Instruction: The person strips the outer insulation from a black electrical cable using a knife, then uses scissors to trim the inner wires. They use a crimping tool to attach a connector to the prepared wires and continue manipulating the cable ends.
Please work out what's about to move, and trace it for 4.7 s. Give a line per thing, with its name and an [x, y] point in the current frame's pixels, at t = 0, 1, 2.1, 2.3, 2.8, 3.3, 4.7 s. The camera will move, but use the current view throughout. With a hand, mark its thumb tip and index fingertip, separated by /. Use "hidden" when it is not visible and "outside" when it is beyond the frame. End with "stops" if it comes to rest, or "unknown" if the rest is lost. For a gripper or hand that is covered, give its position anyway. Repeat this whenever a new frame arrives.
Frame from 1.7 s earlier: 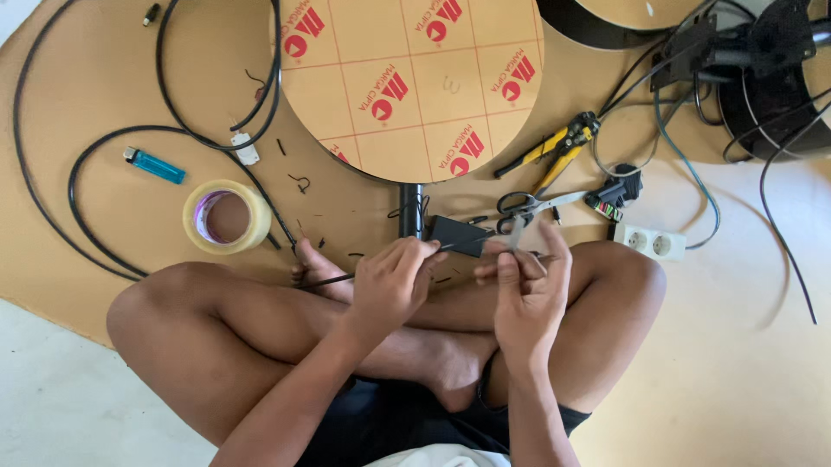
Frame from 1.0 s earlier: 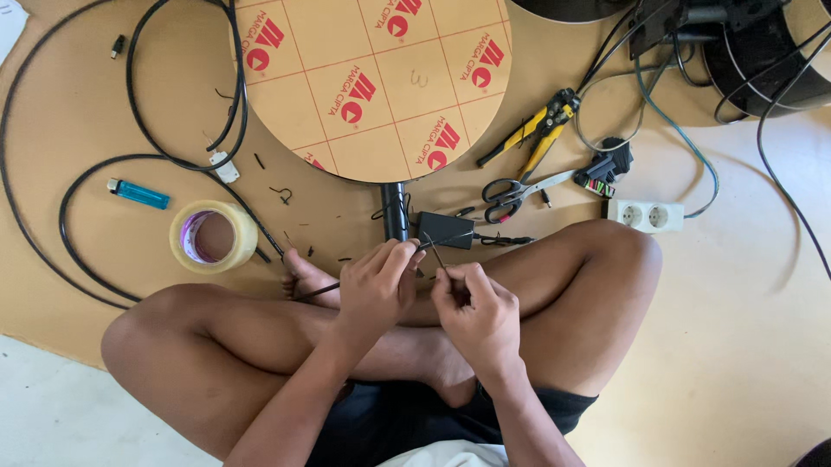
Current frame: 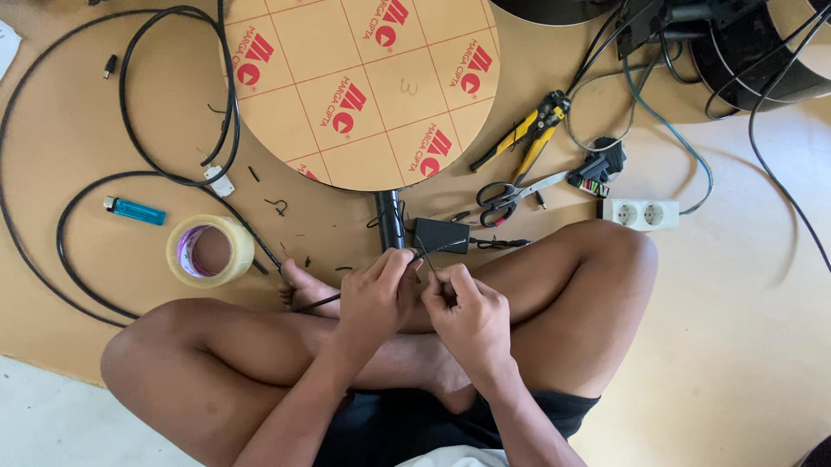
left hand: [418, 264]/[412, 263] [412, 268]/[412, 262] [416, 265]/[415, 263] [412, 267]/[412, 265] [412, 276]/[412, 270] [412, 272]/[415, 254] [399, 246]/[410, 271]

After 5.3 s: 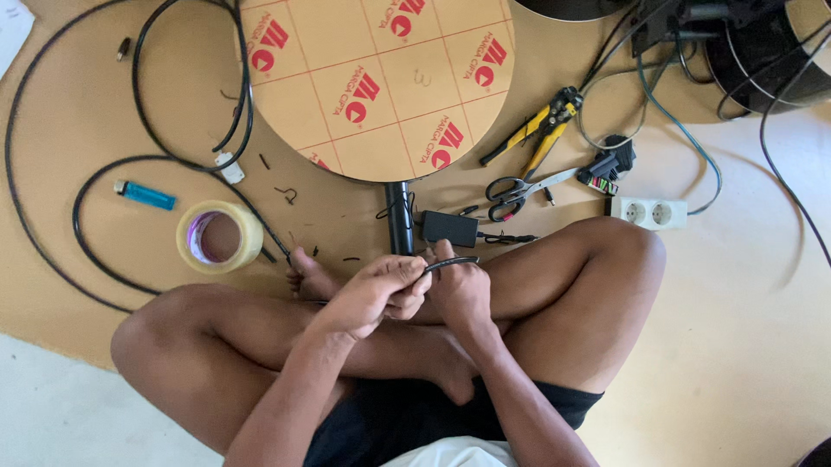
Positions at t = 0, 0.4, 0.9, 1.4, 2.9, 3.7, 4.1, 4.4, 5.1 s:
black electrical cable: [434, 266] [432, 254] [428, 248] [430, 250] [430, 270] [449, 266] [447, 259] [442, 259] [431, 261]
left hand: [422, 258]/[420, 293] [423, 251]/[424, 285] [418, 248]/[422, 279] [423, 252]/[427, 274] [427, 267]/[423, 287] [440, 270]/[443, 278] [432, 261]/[450, 273] [430, 263]/[446, 270] [417, 268]/[432, 270]
right hand: [432, 260]/[436, 260] [453, 245]/[458, 241] [446, 237]/[459, 231] [457, 260]/[433, 219] [419, 274]/[417, 254] [460, 253]/[460, 228] [458, 252]/[447, 250] [460, 243]/[441, 234] [414, 279]/[421, 227]

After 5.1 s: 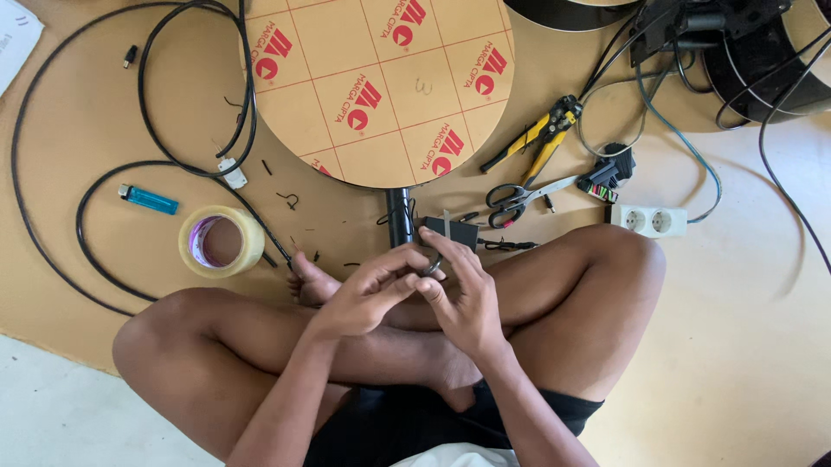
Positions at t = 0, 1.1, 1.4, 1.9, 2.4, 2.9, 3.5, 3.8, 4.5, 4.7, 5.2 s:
black electrical cable: [432, 266] [437, 258] [441, 247] [440, 270] [422, 260] [435, 261] [434, 268] [428, 251] [428, 265] [432, 274] [426, 271]
left hand: [418, 272]/[433, 275] [430, 268]/[420, 265] [427, 254]/[436, 243] [430, 269]/[436, 293] [415, 264]/[426, 278] [427, 270]/[439, 277] [423, 272]/[412, 277] [426, 261]/[430, 264] [420, 262]/[429, 280] [418, 269]/[428, 292] [420, 272]/[426, 299]
right hand: [415, 283]/[423, 232] [432, 256]/[429, 241] [459, 252]/[457, 242] [459, 237]/[444, 256] [429, 272]/[416, 235] [418, 268]/[419, 238] [421, 269]/[417, 259] [432, 262]/[434, 231] [439, 264]/[436, 263] [442, 262]/[438, 265] [445, 258]/[403, 232]

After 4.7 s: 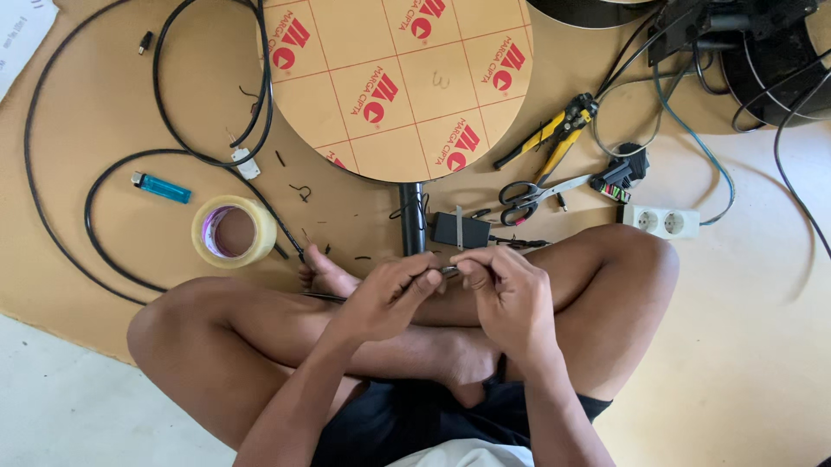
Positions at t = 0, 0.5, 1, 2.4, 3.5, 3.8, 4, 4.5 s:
black electrical cable: [448, 270] [442, 267] [447, 257] [437, 259] [445, 243] [444, 248] [439, 246] [439, 255]
left hand: [434, 265]/[443, 288] [436, 268]/[441, 295] [438, 268]/[448, 273] [445, 266]/[452, 264] [433, 245]/[437, 275] [429, 242]/[444, 257] [418, 244]/[434, 255] [428, 253]/[441, 273]
right hand: [459, 258]/[455, 261] [463, 254]/[420, 228] [430, 269]/[427, 232] [438, 261]/[437, 245] [473, 233]/[456, 236] [452, 250]/[455, 242] [455, 247]/[452, 242] [449, 255]/[447, 213]

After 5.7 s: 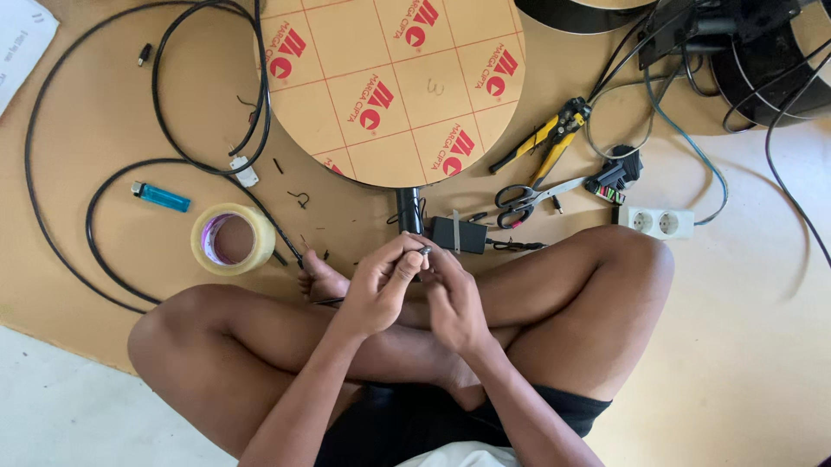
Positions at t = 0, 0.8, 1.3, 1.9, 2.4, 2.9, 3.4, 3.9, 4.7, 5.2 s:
left hand: [418, 253]/[425, 272] [421, 269]/[424, 251] [425, 264]/[410, 247] [422, 256]/[427, 246] [432, 264]/[432, 285] [422, 262]/[436, 272] [424, 259]/[420, 257] [434, 257]/[433, 253] [423, 255]/[431, 269] [427, 256]/[437, 269]
right hand: [426, 273]/[412, 235] [427, 267]/[435, 218] [428, 262]/[418, 244] [453, 245]/[451, 237] [454, 236]/[439, 227] [420, 267]/[421, 228] [426, 257]/[424, 247] [440, 253]/[434, 237] [459, 241]/[430, 231] [426, 264]/[419, 224]

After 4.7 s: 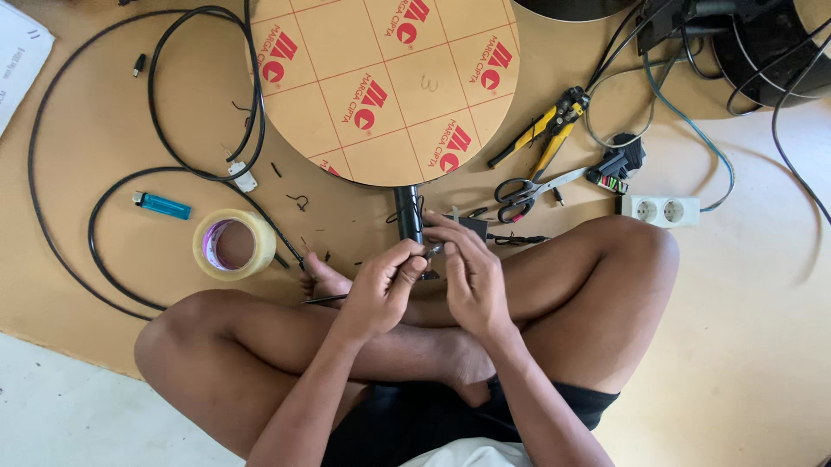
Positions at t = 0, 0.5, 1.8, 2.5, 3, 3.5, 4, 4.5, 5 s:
black electrical cable: [432, 250] [433, 254] [433, 247] [428, 253] [434, 258] [439, 280] [470, 289] [475, 284] [455, 293]
left hand: [419, 254]/[429, 268] [423, 255]/[433, 267] [421, 252]/[423, 256] [422, 254]/[425, 265] [428, 258]/[431, 267] [448, 282]/[446, 299] [476, 292]/[471, 309] [468, 291]/[468, 292] [453, 300]/[451, 294]
right hand: [454, 239]/[425, 230] [422, 263]/[414, 223] [452, 250]/[447, 240] [443, 250]/[427, 246] [438, 264]/[429, 244] [448, 293]/[447, 287] [485, 297]/[486, 296] [482, 286]/[480, 285] [462, 299]/[458, 294]

